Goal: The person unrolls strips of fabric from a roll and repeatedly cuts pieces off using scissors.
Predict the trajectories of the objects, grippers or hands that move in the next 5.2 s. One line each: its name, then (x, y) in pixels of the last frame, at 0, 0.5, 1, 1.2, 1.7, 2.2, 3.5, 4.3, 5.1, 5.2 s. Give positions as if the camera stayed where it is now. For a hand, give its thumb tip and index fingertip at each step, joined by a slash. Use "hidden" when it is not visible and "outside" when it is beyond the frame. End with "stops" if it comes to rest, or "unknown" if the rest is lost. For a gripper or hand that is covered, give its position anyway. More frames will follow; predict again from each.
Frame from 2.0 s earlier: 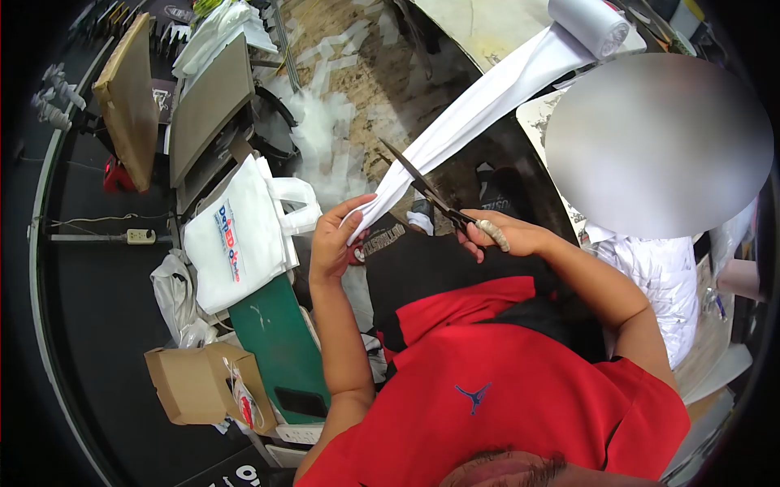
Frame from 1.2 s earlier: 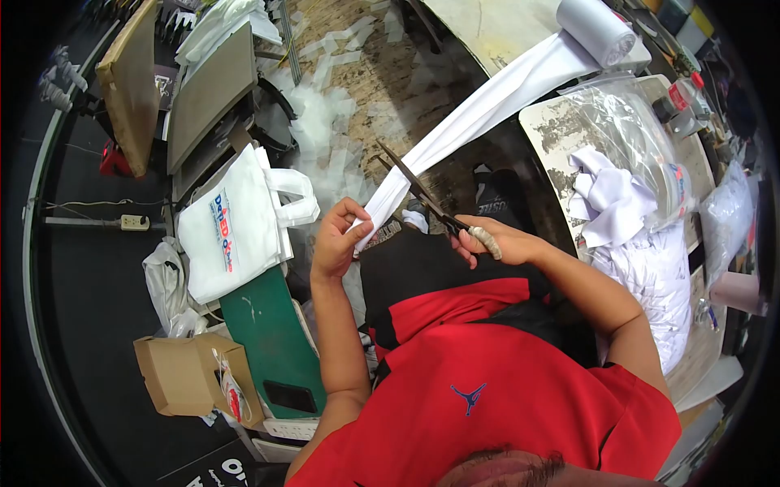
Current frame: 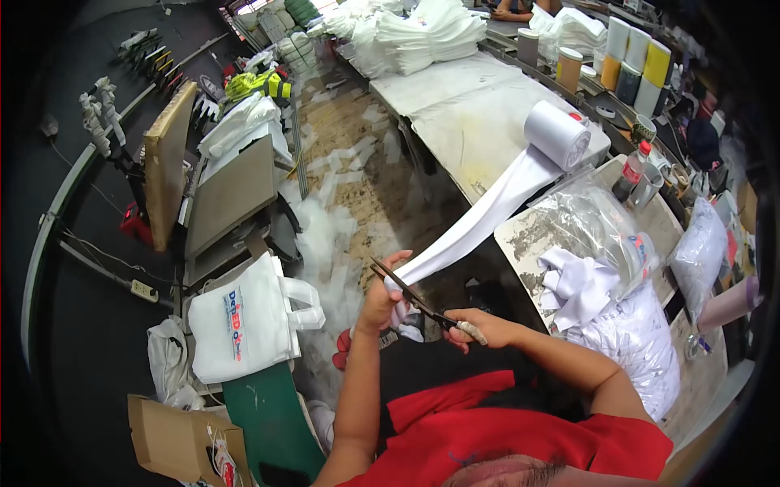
large scissors with wrapped handle: (429, 312) (432, 304) (431, 301) (434, 301) (430, 298) (443, 306) (437, 289) stops
roll of white fabric: (557, 134) (560, 132) (558, 131) (560, 131) (560, 132) (563, 134) (551, 133) (551, 136) (538, 149) (537, 149)
white fabric piece: hidden hidden hidden hidden hidden (515, 226) (578, 278) stops
left hand: (396, 292)/(404, 249) (406, 277)/(420, 284) (407, 273)/(420, 281) (415, 273)/(423, 283) (373, 254)/(406, 272) (472, 192)/(531, 205) (383, 282)/(391, 268) (387, 295)/(395, 285) stops
right hand: (446, 331)/(450, 335) (454, 324)/(448, 332) (451, 316)/(456, 329) (456, 310)/(451, 327) (452, 318)/(456, 328) (499, 321)/(476, 337) (452, 312)/(459, 320) (447, 312)/(461, 323) (451, 313)/(457, 326) (452, 315)/(451, 323)

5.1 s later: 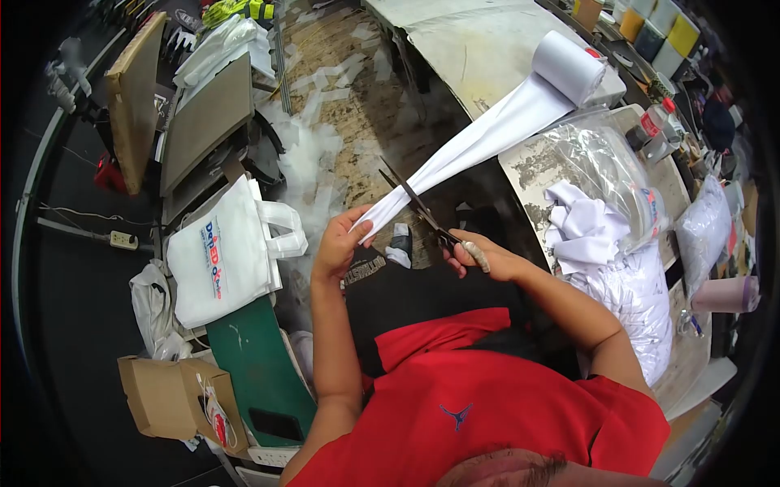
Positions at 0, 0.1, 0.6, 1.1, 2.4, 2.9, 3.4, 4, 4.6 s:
large scissors with wrapped handle: (431, 220) (431, 220) (436, 219) (436, 214) (441, 204) (440, 206) (441, 207) (444, 209) (440, 230)
roll of white fabric: (568, 68) (567, 68) (571, 63) (574, 64) (581, 61) stops
left hand: (373, 217)/(382, 206) (372, 218)/(381, 207) (377, 222)/(384, 211) (390, 215)/(398, 204) (384, 160)/(423, 186) (391, 165)/(434, 191) (386, 162)/(431, 189) (389, 160)/(433, 191) (433, 123)/(451, 148)
right hand: (451, 243)/(456, 258) (452, 245)/(448, 254) (453, 239)/(457, 256) (449, 237)/(464, 251) (461, 227)/(473, 244) (463, 225)/(459, 244) (459, 225)/(468, 243) (459, 223)/(463, 243) (508, 269)/(471, 273)

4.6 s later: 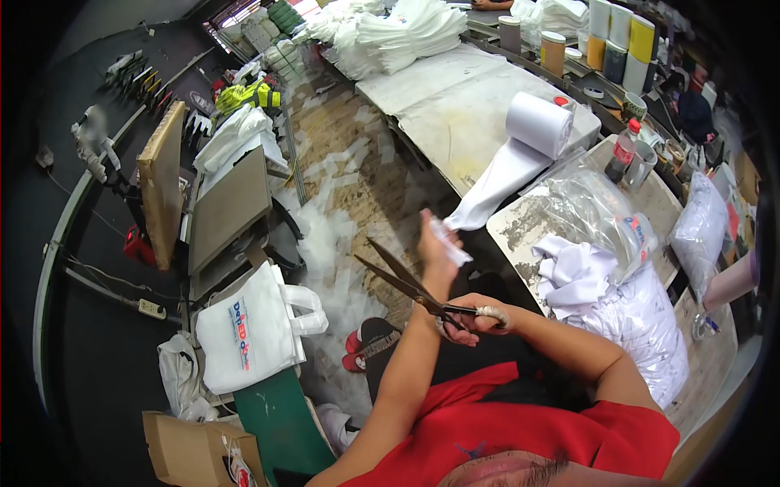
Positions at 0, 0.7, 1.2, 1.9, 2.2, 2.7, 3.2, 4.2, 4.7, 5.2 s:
large scissors with wrapped handle: (427, 300) (434, 272) (439, 267) (460, 283) (459, 277) (454, 276) (454, 279) (458, 281) (457, 281) (454, 276)
white fabric piece: (448, 245) (574, 268) stops
left hand: (422, 208)/(440, 227) (403, 245)/(435, 255) (428, 248)/(451, 261) (460, 260)/(466, 282) (466, 265)/(466, 280) (462, 272)/(463, 269) (459, 285)/(463, 268) (453, 286)/(459, 266) (449, 284)/(457, 266) (458, 282)/(465, 273)
right hand: (484, 323)/(460, 331) (448, 309)/(447, 304) (462, 296)/(471, 276) (465, 286)/(470, 280) (464, 277)/(467, 286) (462, 275)/(465, 285) (462, 277)/(466, 280) (464, 277)/(464, 285) (461, 281)/(464, 284) (462, 279)/(463, 271)

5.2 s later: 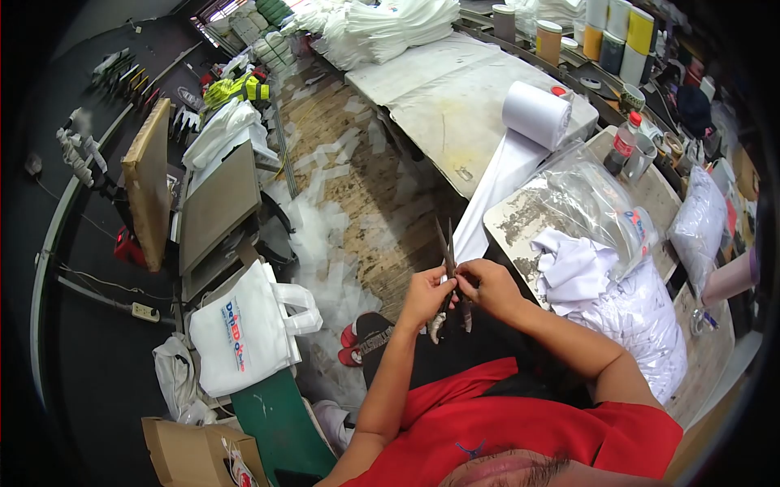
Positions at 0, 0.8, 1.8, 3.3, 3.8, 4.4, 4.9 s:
large scissors with wrapped handle: (451, 273) (453, 271) (455, 271) (448, 275) (441, 280) (429, 297) (429, 299)
roll of white fabric: (536, 114) (536, 114) (538, 115) (547, 116) (542, 121) (517, 134) (511, 140)
left hand: (456, 279)/(462, 269) (456, 280)/(463, 268) (457, 278)/(464, 268) (451, 261)/(443, 252) (391, 234)/(398, 225) (362, 291)/(364, 276) (361, 309)/(364, 295)
right hand: (460, 277)/(461, 268) (460, 280)/(464, 269) (461, 277)/(466, 269) (455, 313)/(439, 282) (451, 328)/(435, 294) (450, 323)/(433, 317) (446, 318)/(433, 316)

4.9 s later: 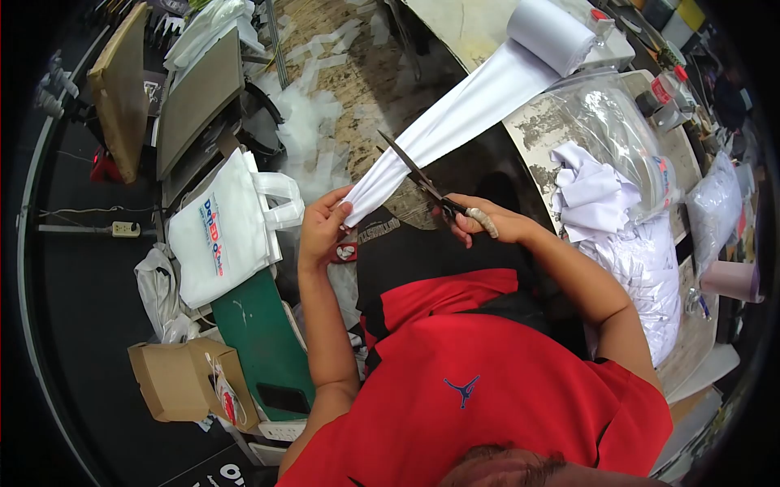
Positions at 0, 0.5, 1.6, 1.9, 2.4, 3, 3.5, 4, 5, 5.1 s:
large scissors with wrapped handle: (434, 192) (434, 185) (439, 188) (441, 187) (452, 190) (499, 258) (477, 153) (506, 122) (545, 49) (542, 51)
roll of white fabric: (551, 35) (555, 33) (571, 30) (573, 29) (572, 36) (607, 48) (566, 35) (527, 40) (543, 15) (551, 17)
white fabric piece: hidden hidden hidden hidden hidden (554, 137) (612, 164) stops
left hand: (351, 198)/(355, 182) (379, 163)/(377, 136) (413, 157)/(435, 157) (412, 155)/(434, 155) (405, 160)/(435, 161) (543, 78)/(591, 112) (409, 133)/(406, 114) (348, 199)/(359, 203) (264, 241)/(271, 244) (267, 243)/(274, 244)
right hand: (454, 218)/(435, 213) (451, 219)/(438, 205) (462, 206)/(442, 213) (466, 205)/(445, 214) (468, 198)/(454, 219) (579, 257)/(496, 275) (536, 175)/(466, 183) (532, 110)/(493, 122) (543, 30)/(533, 48) (553, 38)/(531, 56)

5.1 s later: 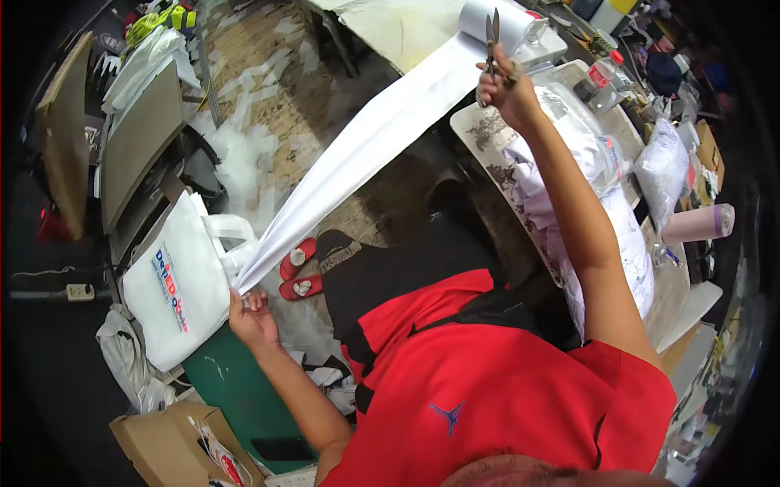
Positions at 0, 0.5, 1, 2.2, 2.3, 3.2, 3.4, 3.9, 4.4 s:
large scissors with wrapped handle: (491, 56) (435, 181) (417, 143) (442, 119) (441, 117) (439, 122) (439, 126) (446, 118) (466, 95)
roll of white fabric: (495, 23) (489, 27) (489, 24) (521, 22) (525, 23) (519, 21) (520, 22) (525, 23) (531, 26)
left hand: (231, 288)/(240, 288) (223, 303)/(237, 296) (226, 302)/(241, 296) (354, 75)/(397, 72) (357, 76)/(401, 66) (357, 85)/(400, 100) (359, 85)/(399, 103) (372, 75)/(408, 91) (388, 76)/(391, 98)
right hand: (503, 43)/(479, 62) (460, 193)/(448, 207) (430, 141)/(420, 165) (460, 140)/(444, 142) (463, 135)/(443, 141) (457, 133)/(460, 154) (453, 134)/(456, 159) (465, 125)/(462, 148) (483, 108)/(453, 116)

